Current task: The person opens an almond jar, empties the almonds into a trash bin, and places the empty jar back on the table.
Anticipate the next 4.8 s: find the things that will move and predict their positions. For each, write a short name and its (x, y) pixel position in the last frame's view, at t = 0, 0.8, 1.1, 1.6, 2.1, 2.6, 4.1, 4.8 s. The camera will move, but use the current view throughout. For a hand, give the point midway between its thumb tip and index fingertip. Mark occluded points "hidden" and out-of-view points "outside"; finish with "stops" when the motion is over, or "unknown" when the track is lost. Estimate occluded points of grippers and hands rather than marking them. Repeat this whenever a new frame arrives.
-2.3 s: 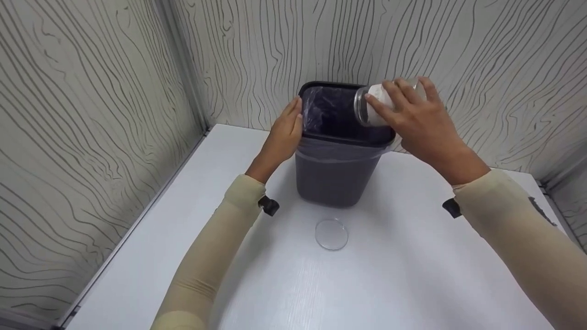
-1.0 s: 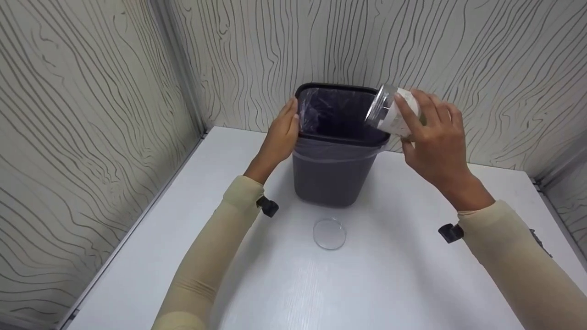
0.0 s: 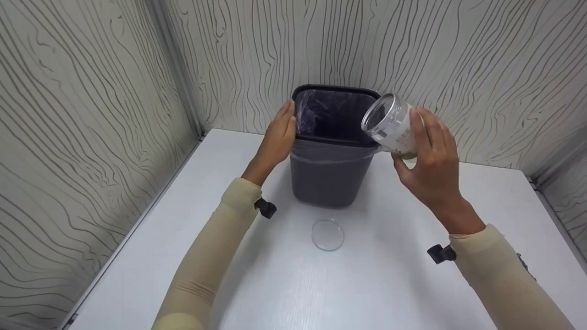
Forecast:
clear almond jar with white label: (394, 127) (400, 146) (402, 154) (403, 166) (401, 176) (399, 186) (387, 209) (377, 218)
right hand: (409, 141) (415, 161) (416, 169) (416, 181) (414, 190) (411, 200) (397, 220) (388, 229)

